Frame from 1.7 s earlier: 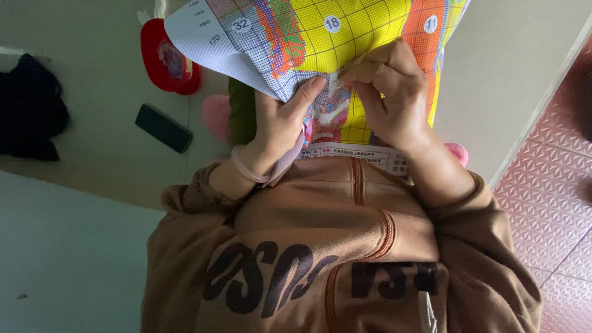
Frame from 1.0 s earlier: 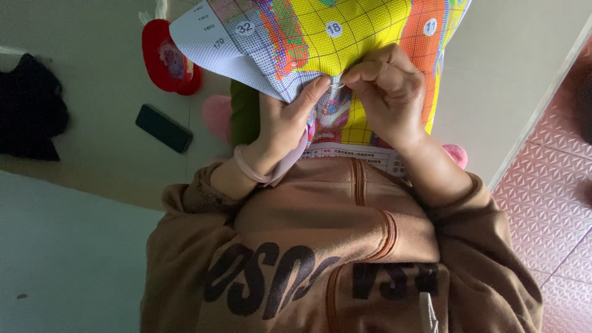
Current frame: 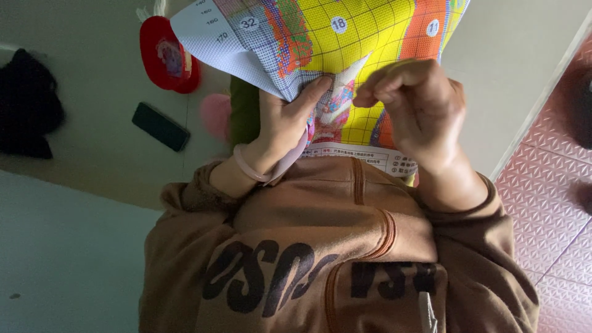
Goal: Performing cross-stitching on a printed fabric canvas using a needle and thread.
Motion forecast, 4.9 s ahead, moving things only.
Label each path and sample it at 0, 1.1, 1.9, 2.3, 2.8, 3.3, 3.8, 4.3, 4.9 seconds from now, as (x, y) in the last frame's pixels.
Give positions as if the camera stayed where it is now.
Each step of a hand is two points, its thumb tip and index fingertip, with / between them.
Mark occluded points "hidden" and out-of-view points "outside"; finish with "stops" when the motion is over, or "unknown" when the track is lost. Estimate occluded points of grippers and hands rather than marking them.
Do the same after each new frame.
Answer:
sewing needle with thread: (358, 95) (367, 95) (356, 100) (353, 106) (346, 140) (344, 81) (359, 87) (336, 78) (340, 73)
left hand: (329, 80)/(304, 45) (321, 81)/(299, 49) (359, 115)/(344, 107) (340, 110)/(335, 113) (286, 112)/(270, 77) (318, 74)/(299, 57) (317, 78)/(297, 57) (319, 74)/(308, 46) (324, 76)/(307, 50)
right hand: (384, 84)/(387, 90) (381, 79)/(382, 76) (364, 94)/(365, 95) (360, 99)/(360, 102) (360, 133)/(350, 148) (351, 78)/(354, 78) (367, 84)/(368, 88) (351, 82)/(345, 75) (354, 68)/(347, 69)

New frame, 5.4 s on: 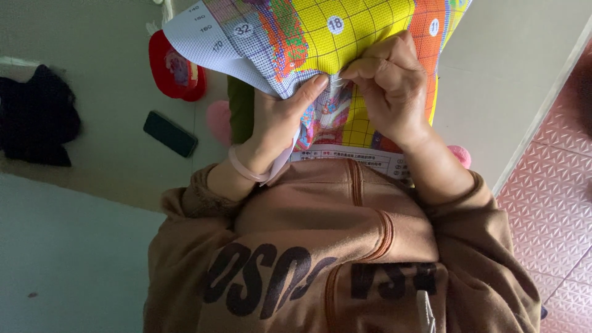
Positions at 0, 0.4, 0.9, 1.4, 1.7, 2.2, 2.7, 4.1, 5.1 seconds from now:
right hand: (353, 65)/(344, 74) (349, 65)/(346, 73) (355, 65)/(346, 75) (348, 67)/(348, 74) (355, 66)/(345, 75) (358, 68)/(345, 75) (358, 69)/(345, 75) (380, 154)/(373, 147) (359, 84)/(347, 78)

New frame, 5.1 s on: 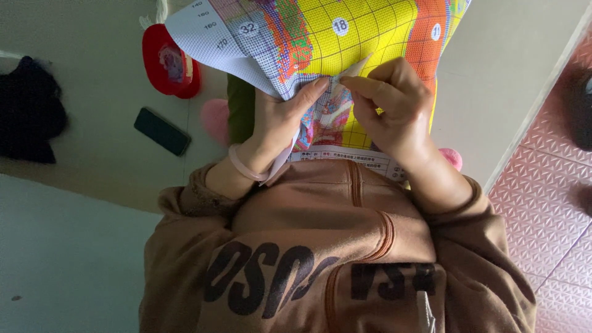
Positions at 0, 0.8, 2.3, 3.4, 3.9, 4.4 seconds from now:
sewing needle with thread: (338, 81) (339, 78) (370, 120) (338, 78) stops
right hand: (358, 86)/(347, 80) (357, 64)/(346, 72) (389, 121)/(382, 128) (358, 84)/(346, 78) (361, 66)/(345, 76) (353, 63)/(350, 72)

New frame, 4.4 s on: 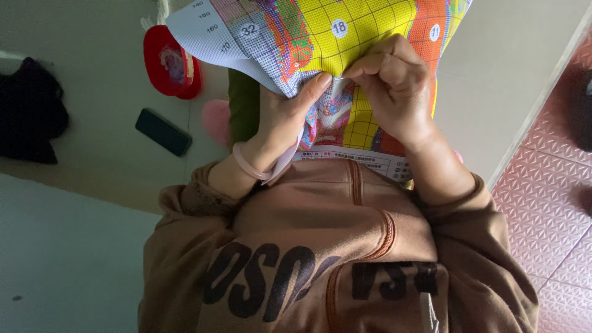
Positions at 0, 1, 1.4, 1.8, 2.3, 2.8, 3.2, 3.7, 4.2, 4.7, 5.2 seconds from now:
printed cross-stitch canvas: (334, 56) (333, 56) (334, 55) (333, 53) (335, 55) (334, 56) (336, 56) (327, 77) stops
sewing needle with thread: (339, 78) (340, 78) (340, 80) (326, 86) (362, 98) (394, 87) (389, 80) (360, 54) (362, 31) (357, 15) (354, 109)
left hand: (328, 75)/(320, 50) (327, 75)/(319, 51) (331, 78)/(316, 62) (332, 78)/(322, 58) (332, 74)/(322, 47) (329, 75)/(324, 51) (323, 99)/(289, 53) (304, 68)/(309, 55) (368, 42)/(352, 43) (342, 20)/(331, 34) (279, 122)/(241, 89)
right hand: (353, 64)/(350, 73) (353, 67)/(347, 73) (353, 69)/(352, 78) (350, 73)/(335, 74) (374, 86)/(378, 98) (404, 78)/(408, 79) (397, 75)/(403, 75) (371, 48)/(373, 45) (375, 21)/(374, 18) (372, 10)/(371, 12) (379, 112)/(370, 116)

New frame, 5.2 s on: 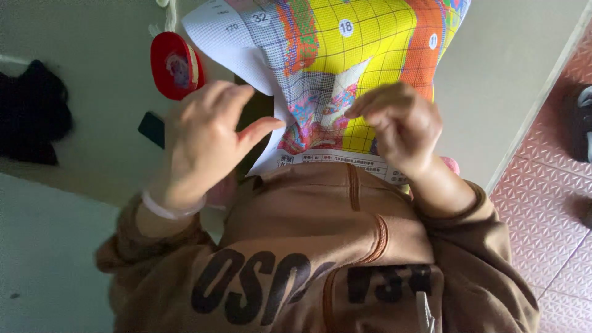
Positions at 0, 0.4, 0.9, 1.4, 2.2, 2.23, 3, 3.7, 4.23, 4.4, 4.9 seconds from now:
sewing needle with thread: (356, 113) (351, 106) (346, 100) (341, 86) (343, 85) (343, 84) (344, 85) (336, 94) (347, 135) (344, 141) (347, 93)
left hand: (283, 125)/(248, 93) (338, 90)/(323, 50) (326, 85)/(313, 68) (327, 87)/(311, 65) (331, 82)/(316, 56) (331, 82)/(316, 56) (334, 92)/(319, 73) (344, 83)/(329, 61) (328, 85)/(315, 57) (329, 85)/(315, 58) (322, 101)/(330, 87)
right hand: (379, 116)/(370, 120) (331, 145)/(328, 149) (352, 99)/(357, 97) (355, 86)/(349, 85) (358, 73)/(353, 78) (358, 73)/(353, 78) (351, 77)/(356, 81) (347, 83)/(346, 87) (354, 132)/(349, 139) (345, 143)/(342, 149) (354, 91)/(356, 87)

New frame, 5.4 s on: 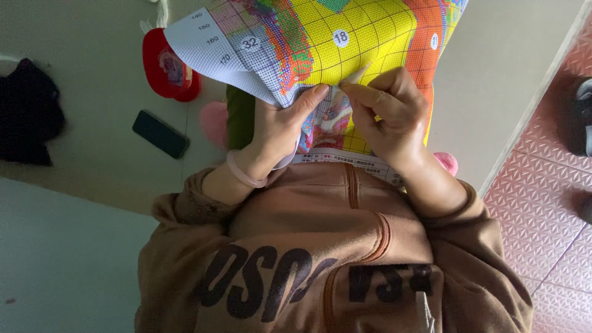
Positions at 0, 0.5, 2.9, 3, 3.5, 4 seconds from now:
printed cross-stitch canvas: (335, 65) (336, 64) (335, 43) (336, 53) (343, 69) (337, 68)
sewing needle with thread: (337, 87) (337, 85) hidden hidden (336, 110) (357, 108)
left hand: (321, 89)/(309, 62) (315, 84)/(305, 56) (296, 108)/(303, 98) (303, 104)/(308, 92) (324, 108)/(319, 108) (323, 107)/(310, 119)

